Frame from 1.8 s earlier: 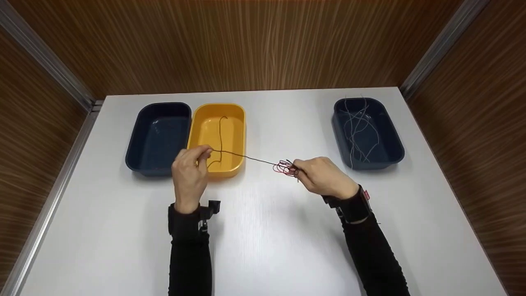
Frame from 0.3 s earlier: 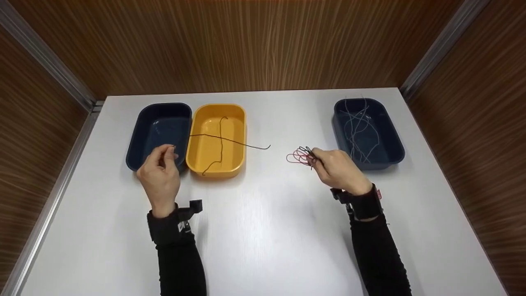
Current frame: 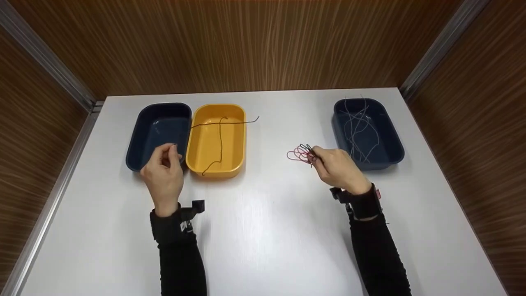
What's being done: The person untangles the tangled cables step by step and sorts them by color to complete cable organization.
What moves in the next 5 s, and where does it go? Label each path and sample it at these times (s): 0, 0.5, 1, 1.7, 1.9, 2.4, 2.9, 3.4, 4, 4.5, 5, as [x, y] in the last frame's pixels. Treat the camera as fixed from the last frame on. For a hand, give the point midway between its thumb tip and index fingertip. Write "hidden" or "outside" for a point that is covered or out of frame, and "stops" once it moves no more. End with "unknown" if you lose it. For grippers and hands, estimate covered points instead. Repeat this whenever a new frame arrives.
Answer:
tangled bundle of red and black cables: [304, 155] [303, 153] [304, 153] [302, 153] [303, 153] [303, 153] [303, 153] [303, 153] [312, 143] [303, 146] [288, 155]
black cable: [215, 123] [200, 122] [210, 133] [222, 140] stops
left hand: [180, 143] [191, 144] [208, 148] [222, 158] [222, 159] [224, 159] [224, 158] [225, 158] [233, 145] [283, 166] [292, 171]
right hand: [320, 158] [319, 158] [320, 157] [319, 157] [319, 157] [318, 157] [319, 157] [320, 157] [317, 150] [303, 155] [290, 162]

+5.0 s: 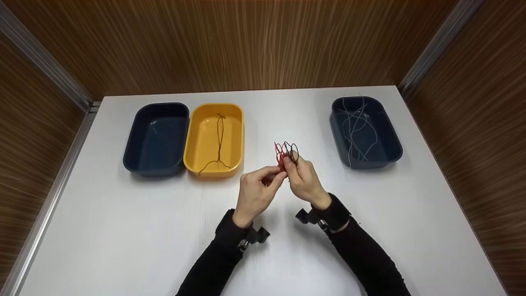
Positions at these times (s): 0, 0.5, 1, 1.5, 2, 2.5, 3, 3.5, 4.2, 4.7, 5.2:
tangled bundle of red and black cables: [286, 154] [288, 154] [290, 151] [282, 157] [274, 172] [279, 166] [283, 167] stops
red cable: hidden [279, 160] [277, 153] [269, 154] [258, 162] [252, 157] [250, 157] [249, 157] [245, 157] stops
left hand: [290, 170] [284, 173] [275, 164] [267, 159] [252, 155] [237, 150] [227, 147] [224, 147] [218, 146] [216, 146] [212, 146]
right hand: [288, 161] [289, 161] [292, 160] [286, 165] [281, 177] [287, 173] [292, 172] [296, 172] stops

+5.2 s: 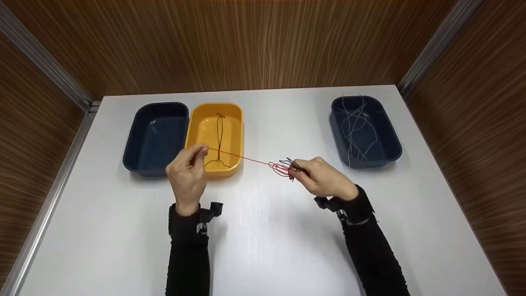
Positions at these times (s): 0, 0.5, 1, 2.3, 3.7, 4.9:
tangled bundle of red and black cables: [286, 168] [286, 168] [288, 166] [306, 148] [305, 144] [309, 140]
red cable: [242, 157] [239, 156] [238, 155] [203, 136] [159, 140] [162, 142]
left hand: [212, 145] [207, 144] [203, 143] [164, 143] [141, 147] [170, 160]
right hand: [296, 174] [297, 174] [298, 173] [312, 155] [312, 150] [314, 146]

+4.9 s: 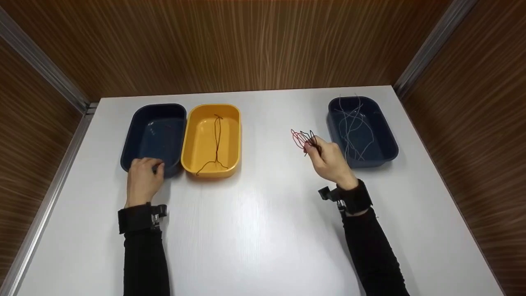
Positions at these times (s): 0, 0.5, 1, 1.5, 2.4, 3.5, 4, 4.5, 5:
tangled bundle of red and black cables: [306, 141] [306, 141] [309, 139] [306, 145] [285, 156] [294, 155] [274, 173] [277, 171] [289, 167]
red cable: hidden hidden hidden hidden [273, 157] [267, 156] [251, 160] [248, 158] [256, 167]
left hand: [167, 161] [170, 163] [169, 144] [252, 153] [280, 164] [262, 162] [240, 153] [232, 149] [239, 165]
right hand: [311, 147] [312, 147] [312, 146] [306, 152] [289, 161] [295, 159] [283, 176] [288, 175] [301, 171]

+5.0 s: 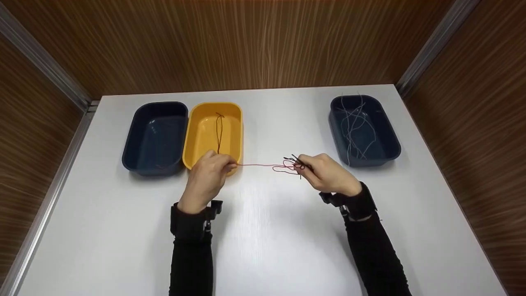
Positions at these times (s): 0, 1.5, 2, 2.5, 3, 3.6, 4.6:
tangled bundle of red and black cables: [291, 166] [304, 149] [312, 136] [343, 122] [343, 122] [337, 125] [328, 126]
red cable: [258, 165] [266, 161] [272, 157] [275, 175] [259, 158] [189, 126] [167, 134]
left hand: [241, 163] [235, 169] [239, 172] [241, 172] [231, 165] [187, 148] [172, 152]
right hand: [303, 169] [315, 153] [317, 141] [343, 128] [343, 129] [338, 130] [330, 133]

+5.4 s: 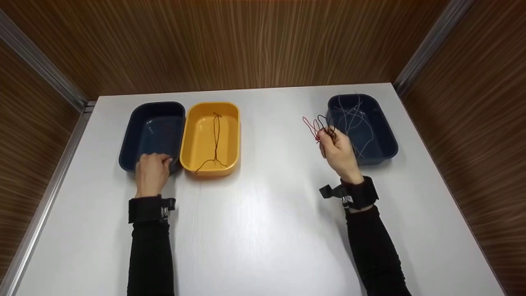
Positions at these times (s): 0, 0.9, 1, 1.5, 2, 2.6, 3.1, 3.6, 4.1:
tangled bundle of red and black cables: [321, 127] [315, 130] [314, 132] [301, 140] [281, 153] [276, 156] [287, 149] [285, 150] [270, 168]
black cable: hidden hidden hidden hidden hidden [276, 156] [275, 153] [268, 157] [250, 157]
left hand: [176, 156] [189, 138] [199, 138] [271, 158] [290, 162] [286, 164] [270, 168] [253, 169] [234, 153]
right hand: [323, 135] [320, 136] [320, 137] [310, 145] [295, 157] [288, 158] [301, 150] [300, 152] [285, 169]

